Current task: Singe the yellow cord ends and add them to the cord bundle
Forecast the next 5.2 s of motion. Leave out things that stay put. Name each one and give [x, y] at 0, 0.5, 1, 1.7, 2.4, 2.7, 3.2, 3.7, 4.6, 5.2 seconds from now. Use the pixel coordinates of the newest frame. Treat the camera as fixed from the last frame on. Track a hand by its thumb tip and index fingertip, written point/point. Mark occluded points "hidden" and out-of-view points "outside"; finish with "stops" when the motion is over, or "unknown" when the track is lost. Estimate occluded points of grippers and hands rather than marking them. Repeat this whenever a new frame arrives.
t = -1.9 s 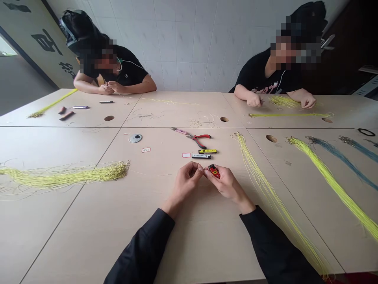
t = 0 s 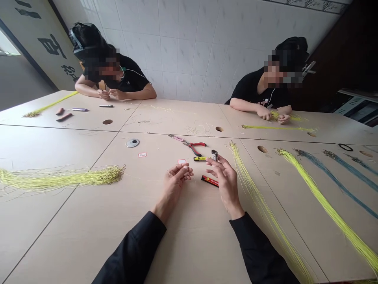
black and white lighter: [215, 156] [216, 162] [212, 167] [209, 173] [208, 173] [208, 173] [207, 174] [211, 170] [204, 178] [209, 171]
single yellow cord: [173, 170] [174, 170] [174, 171] [178, 176] [179, 176] [178, 177] [178, 176] stops
left hand: [190, 166]/[190, 166] [192, 167]/[192, 167] [194, 168]/[194, 171] [199, 175]/[199, 178] [200, 176]/[200, 179] [199, 176]/[200, 177] [199, 177]/[201, 178] [199, 177]/[199, 179] [202, 176]/[202, 178] [199, 172]/[199, 176]
right hand: [214, 162]/[212, 156] [214, 163]/[210, 161] [206, 166]/[203, 169] [201, 172]/[204, 180] [200, 173]/[204, 179] [200, 173]/[203, 179] [200, 173]/[203, 180] [206, 168]/[205, 180] [204, 170]/[211, 184] [202, 170]/[204, 179]

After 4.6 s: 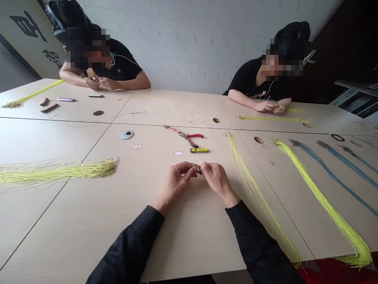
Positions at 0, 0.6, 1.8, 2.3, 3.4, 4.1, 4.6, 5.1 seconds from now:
black and white lighter: [200, 169] [206, 162] [325, 241] [314, 239] [243, 214] [203, 175] [193, 164] [191, 163]
single yellow cord: [176, 168] [175, 165] [240, 174] [261, 180] hidden hidden hidden hidden
left hand: [198, 167]/[198, 170] [195, 163]/[196, 167] [232, 132]/[228, 128] [261, 180]/[259, 181] [188, 226]/[195, 219] unknown
right hand: [201, 161]/[207, 175] [198, 161]/[201, 171] [327, 239]/[300, 230] [317, 220]/[300, 227] [242, 195]/[233, 212] [202, 161]/[200, 172] [193, 156]/[191, 160] [193, 154]/[192, 172]

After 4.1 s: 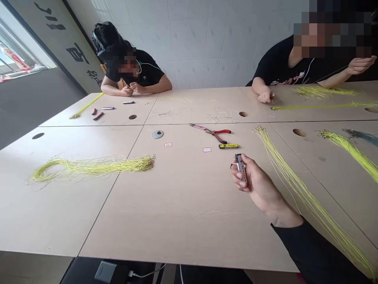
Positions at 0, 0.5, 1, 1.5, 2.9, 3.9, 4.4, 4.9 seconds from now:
black and white lighter: [241, 169] [227, 158] [225, 157] [226, 159] [228, 161] [230, 161] [225, 163] [227, 166]
right hand: [239, 154]/[236, 166] [227, 150]/[224, 154] [228, 148]/[227, 166] [227, 148]/[227, 165] [225, 149]/[228, 164] [227, 154]/[230, 167] [228, 150]/[224, 171] [227, 151]/[223, 171]

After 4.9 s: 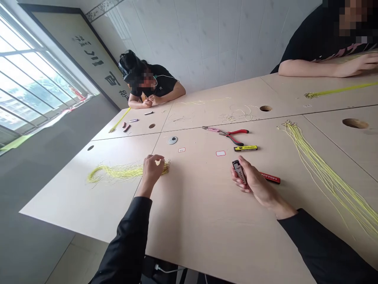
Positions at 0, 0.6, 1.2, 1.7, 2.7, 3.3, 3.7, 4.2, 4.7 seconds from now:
black and white lighter: [239, 173] [240, 172] [243, 170] [247, 167] [252, 161] [252, 160] [250, 161] [243, 167] [247, 165]
single yellow cord: hidden hidden [145, 163] [190, 165] [195, 167] stops
left hand: [162, 160]/[164, 159] [166, 161]/[166, 165] [168, 153]/[167, 155] [229, 153]/[227, 147] [235, 162]/[232, 155] [238, 167]/[236, 170] [238, 167]/[237, 171] [242, 163]/[242, 168] [238, 161]/[236, 166]
right hand: [238, 156]/[235, 178] [237, 157]/[235, 178] [242, 152]/[237, 173] [247, 151]/[240, 169] [238, 160]/[242, 169] [238, 160]/[248, 170] [239, 158]/[246, 169] [241, 154]/[251, 174] [248, 151]/[249, 174]

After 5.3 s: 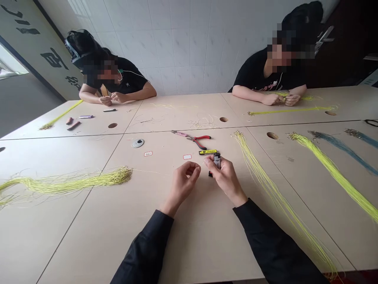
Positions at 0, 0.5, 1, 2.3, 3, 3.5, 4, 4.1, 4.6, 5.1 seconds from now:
black and white lighter: [217, 161] [281, 143] outside [202, 167] [201, 166] [200, 166] [201, 172] [206, 169] [209, 162] [208, 162]
single yellow cord: [161, 174] [299, 170] hidden hidden hidden hidden hidden hidden hidden hidden
left hand: [200, 168]/[200, 171] [191, 165]/[192, 168] [190, 165]/[191, 168] [200, 166]/[202, 169] [200, 165]/[203, 171] [200, 168]/[201, 171] [198, 166]/[200, 171] [194, 162]/[198, 165] [119, 164]/[123, 164] [121, 166]/[123, 169]

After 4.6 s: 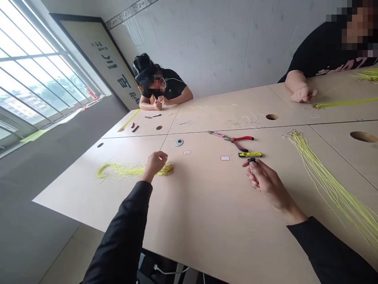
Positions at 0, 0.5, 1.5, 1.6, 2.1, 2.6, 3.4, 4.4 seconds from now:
black and white lighter: [252, 164] [251, 164] [250, 171] [248, 171] [246, 172] [251, 173] [249, 171] [248, 167]
left hand: [165, 157]/[168, 158] [167, 160]/[168, 162] [243, 168]/[240, 168] [244, 166]/[243, 168] [245, 166]/[241, 171] [191, 156]/[194, 155] [168, 163]/[166, 163] [156, 154]/[156, 151]
right hand: [250, 162]/[243, 168] [250, 164]/[245, 171] [251, 164]/[244, 175] [249, 165]/[247, 177] [246, 166]/[246, 178] [248, 165]/[242, 174] stops

